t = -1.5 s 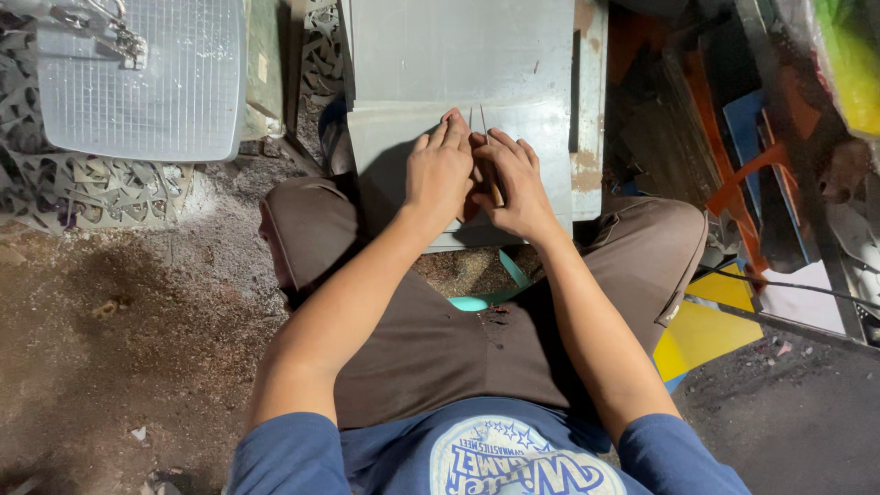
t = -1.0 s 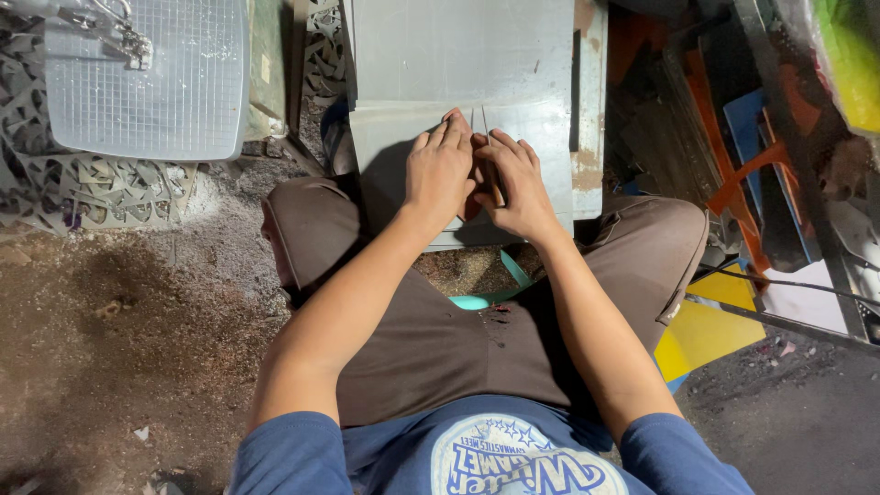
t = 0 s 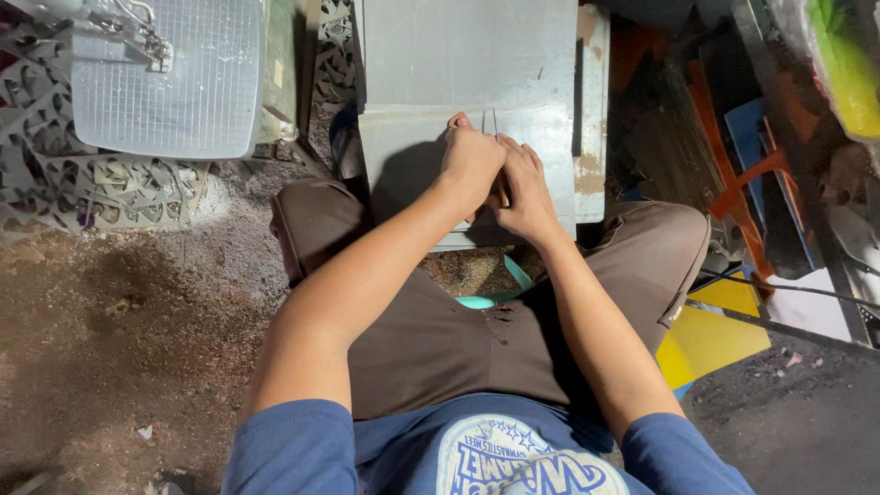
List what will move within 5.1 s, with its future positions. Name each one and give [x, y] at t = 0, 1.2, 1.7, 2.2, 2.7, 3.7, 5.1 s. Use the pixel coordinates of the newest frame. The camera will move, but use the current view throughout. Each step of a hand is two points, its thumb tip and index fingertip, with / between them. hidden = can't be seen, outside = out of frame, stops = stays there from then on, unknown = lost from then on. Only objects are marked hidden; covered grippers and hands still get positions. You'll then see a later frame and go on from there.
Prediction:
wooden-handled metal scriber: [499, 168] [524, 147] [496, 177] [496, 179] [495, 186] [483, 207] [481, 186]
left hand: [465, 199]/[471, 168] [462, 202]/[463, 138] [460, 187]/[463, 136] [443, 175]/[462, 136] [449, 180]/[463, 136] [456, 185]/[452, 152] [449, 180]/[456, 145]
right hand: [493, 199]/[490, 145] [505, 158]/[505, 137] [484, 174]/[487, 173] [482, 175]/[483, 173] [484, 184]/[481, 175] [475, 202]/[481, 204] [472, 187]/[464, 194]

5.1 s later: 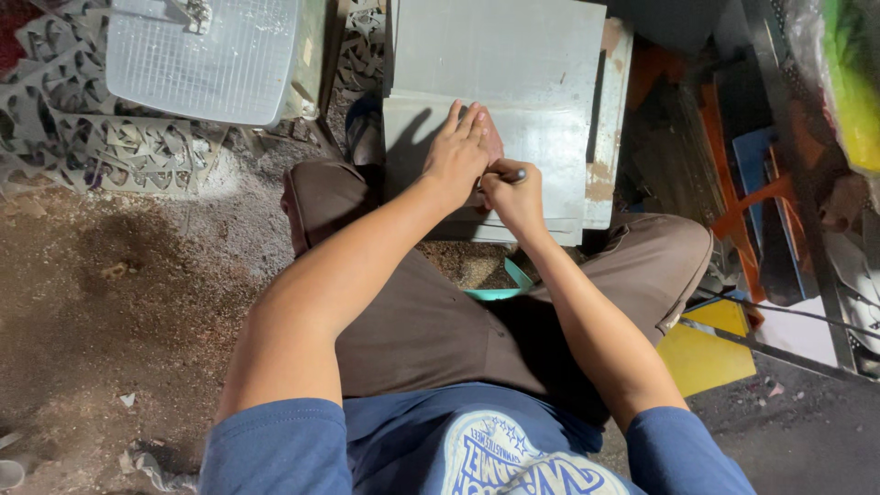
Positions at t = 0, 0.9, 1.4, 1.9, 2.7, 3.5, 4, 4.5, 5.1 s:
wooden-handled metal scriber: [500, 176] [518, 152] [505, 250] [482, 239] [487, 245] [501, 246] [608, 122] [471, 80] [466, 85]
left hand: [466, 169]/[476, 137] [467, 181]/[469, 142] [469, 187]/[469, 150] [470, 190]/[469, 155] [468, 168]/[470, 157] [468, 171]/[471, 154] [487, 168]/[488, 137] [507, 202]/[518, 167] [510, 200]/[523, 170]
right hand: [491, 177]/[483, 183] [504, 151]/[501, 160] [500, 233]/[497, 227] [472, 233]/[471, 221] [481, 239]/[483, 238] [496, 244]/[497, 243] [591, 118]/[592, 112] [465, 96]/[473, 99] [464, 103]/[477, 105]

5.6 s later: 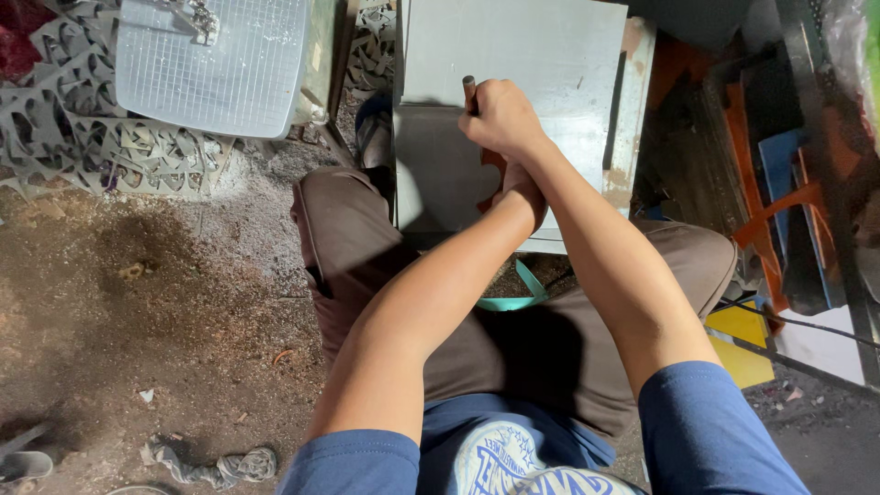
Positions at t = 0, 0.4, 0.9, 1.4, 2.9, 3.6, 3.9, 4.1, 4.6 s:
wooden-handled metal scriber: [472, 99] [476, 98] [486, 85] [493, 72] [557, 99] [561, 130] [559, 131] [560, 132] [558, 140]
left hand: [525, 207]/[540, 179] [527, 205]/[543, 180] [524, 202]/[544, 180] [514, 206]/[540, 171] [520, 189]/[515, 173] [500, 180]/[499, 155] [497, 192]/[496, 162] stops
right hand: [473, 117]/[485, 120] [477, 114]/[490, 118] [487, 101]/[495, 107] [491, 89]/[500, 95] [547, 89]/[546, 102] [547, 120]/[543, 126] [545, 121]/[541, 127] [545, 122]/[541, 128] [546, 131]/[542, 139]

